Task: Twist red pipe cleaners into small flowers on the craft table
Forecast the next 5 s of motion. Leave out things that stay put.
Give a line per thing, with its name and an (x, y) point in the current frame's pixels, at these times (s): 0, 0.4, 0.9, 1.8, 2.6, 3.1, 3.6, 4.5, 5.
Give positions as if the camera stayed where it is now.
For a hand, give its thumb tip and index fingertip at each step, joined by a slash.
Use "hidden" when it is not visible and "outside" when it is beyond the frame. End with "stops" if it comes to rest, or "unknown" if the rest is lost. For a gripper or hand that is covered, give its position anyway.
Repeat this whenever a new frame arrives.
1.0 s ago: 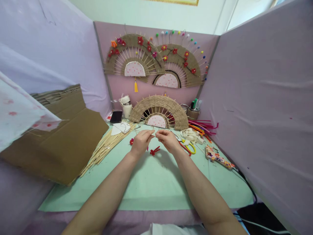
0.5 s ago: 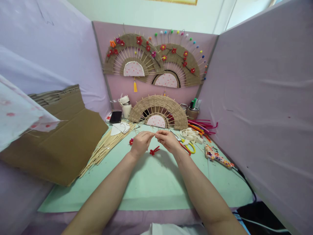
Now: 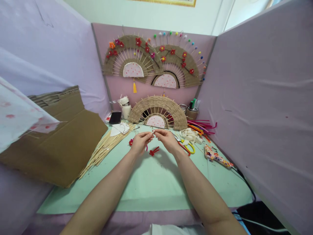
red pipe cleaner flower: (154, 151) (154, 151) (154, 151) (154, 151) (150, 133) (146, 136) (144, 136) (146, 135) (146, 134)
left hand: (153, 133)/(153, 133) (156, 135)/(156, 137) (154, 137)/(155, 138) (153, 135)/(152, 135) (151, 134)/(150, 133) (147, 134)/(147, 134) (146, 133)/(145, 134) (146, 133)/(144, 134) (148, 135)/(146, 134)
right hand: (155, 133)/(153, 131) (155, 133)/(154, 133) (154, 137)/(153, 139) (156, 135)/(155, 137) (157, 131)/(156, 134) (151, 138)/(149, 140) (150, 139)/(147, 141) (151, 137)/(149, 137) (152, 136)/(150, 137)

